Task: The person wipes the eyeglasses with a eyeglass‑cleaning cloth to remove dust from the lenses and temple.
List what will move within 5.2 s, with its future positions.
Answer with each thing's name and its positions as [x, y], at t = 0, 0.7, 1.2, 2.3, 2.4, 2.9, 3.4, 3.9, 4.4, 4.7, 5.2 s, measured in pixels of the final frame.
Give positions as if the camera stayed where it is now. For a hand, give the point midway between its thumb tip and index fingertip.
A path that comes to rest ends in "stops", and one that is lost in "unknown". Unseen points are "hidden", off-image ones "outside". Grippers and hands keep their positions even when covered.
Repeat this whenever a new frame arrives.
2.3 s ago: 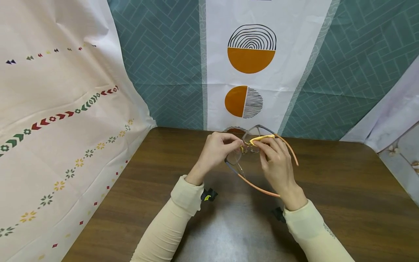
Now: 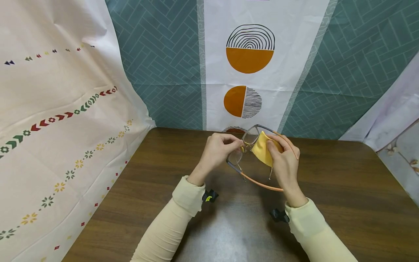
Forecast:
gray eyeglasses with orange temples: [244, 143] [249, 148] [246, 144] [249, 147] [248, 147] [247, 146] [246, 142] [242, 133] stops
yellow cleaning cloth: [263, 148] [262, 135] [257, 139] [258, 140] [254, 140] [253, 142] [259, 140] [250, 155] [243, 157] [246, 156] [246, 155]
left hand: [241, 144] [247, 148] [243, 145] [246, 147] [246, 147] [245, 147] [243, 142] [239, 133] stops
right hand: [265, 137] [262, 138] [255, 142] [255, 141] [253, 142] [253, 145] [259, 143] [251, 146] [244, 149] [248, 147] [248, 146]

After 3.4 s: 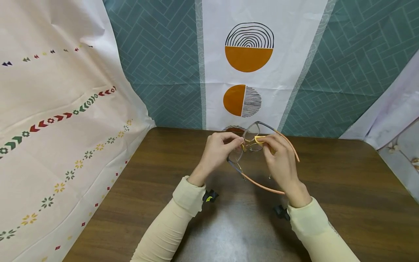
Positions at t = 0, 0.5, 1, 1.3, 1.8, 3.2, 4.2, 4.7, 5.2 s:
gray eyeglasses with orange temples: [245, 141] [241, 132] [241, 131] [244, 131] [244, 131] [245, 132] [242, 130] stops
yellow cleaning cloth: [259, 140] [250, 155] [242, 156] [246, 155] [246, 155] [241, 149] [243, 151] [239, 142] [242, 144]
left hand: [242, 141] [238, 132] [238, 131] [241, 133] [241, 133] [242, 134] [238, 130] stops
right hand: [259, 142] [250, 146] [243, 149] [247, 146] [248, 146] [237, 154] [242, 143] [237, 141] [240, 144]

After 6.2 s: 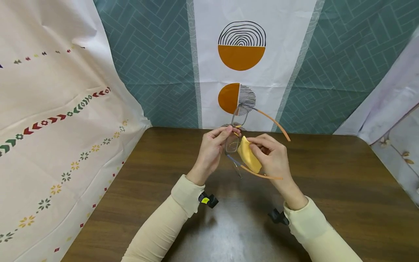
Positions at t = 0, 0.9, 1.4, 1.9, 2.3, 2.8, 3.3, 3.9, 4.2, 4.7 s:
gray eyeglasses with orange temples: [236, 128] [240, 131] [239, 132] [239, 132] [240, 133] [238, 132] [238, 133] [237, 134] [233, 131] [224, 129]
yellow cleaning cloth: [248, 154] [236, 147] [245, 145] [249, 139] [246, 143] [249, 158] [244, 161] [248, 161] [251, 159] [261, 159]
left hand: [232, 129] [237, 132] [236, 133] [237, 133] [237, 133] [235, 132] [236, 133] [234, 134] [230, 132] [222, 130]
right hand: [245, 143] [231, 156] [239, 154] [243, 146] [240, 149] [246, 149] [241, 152] [247, 151] [250, 149] [259, 150]

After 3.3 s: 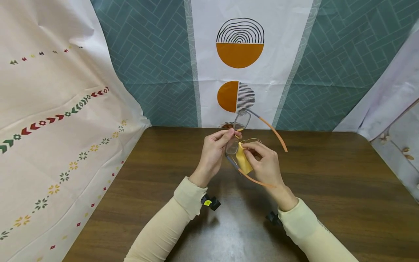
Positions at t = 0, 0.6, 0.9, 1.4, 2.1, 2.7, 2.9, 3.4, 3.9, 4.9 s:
gray eyeglasses with orange temples: [237, 131] [236, 132] [232, 129] [224, 128] [214, 131] [204, 135] [201, 137] [198, 138] [196, 138] [200, 139]
yellow cleaning cloth: [244, 159] [248, 159] [251, 157] [260, 157] [270, 164] [270, 158] [271, 158] [272, 157] [273, 157] [275, 153]
left hand: [235, 131] [233, 132] [229, 130] [221, 128] [211, 132] [201, 136] [199, 138] stops
right hand: [241, 150] [246, 149] [250, 147] [259, 148] [266, 154] [269, 150] [270, 150] [270, 149] [271, 149] [273, 146]

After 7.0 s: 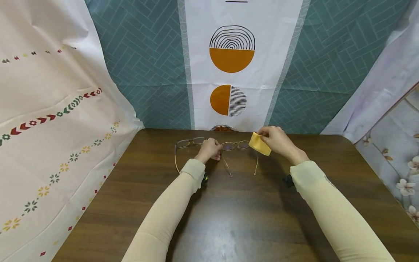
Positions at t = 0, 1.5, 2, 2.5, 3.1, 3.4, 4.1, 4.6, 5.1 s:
yellow cleaning cloth: [260, 144] [255, 142] [253, 143] [252, 137] [243, 127] [241, 125] [241, 128] [242, 134] [248, 148]
left hand: [220, 148] [236, 140] [236, 137] [237, 130] [235, 124] [233, 123] [233, 126] [232, 125] [229, 126]
right hand: [258, 136] [254, 135] [253, 135] [255, 129] [240, 131] [237, 130] [236, 137] [237, 143] [246, 137]

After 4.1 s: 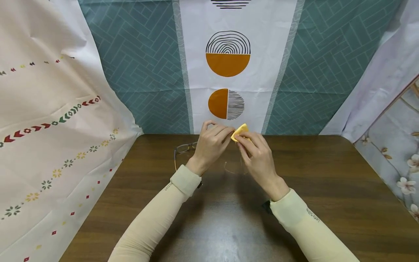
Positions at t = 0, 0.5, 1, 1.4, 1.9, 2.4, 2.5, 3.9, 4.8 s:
yellow cleaning cloth: [240, 132] [240, 138] [247, 151] [240, 132] [239, 135] [239, 143] [240, 144] [241, 141] [251, 147]
right hand: [235, 141] [236, 147] [245, 141] [241, 137] [235, 145] [235, 154] [236, 154] [239, 149] [247, 138]

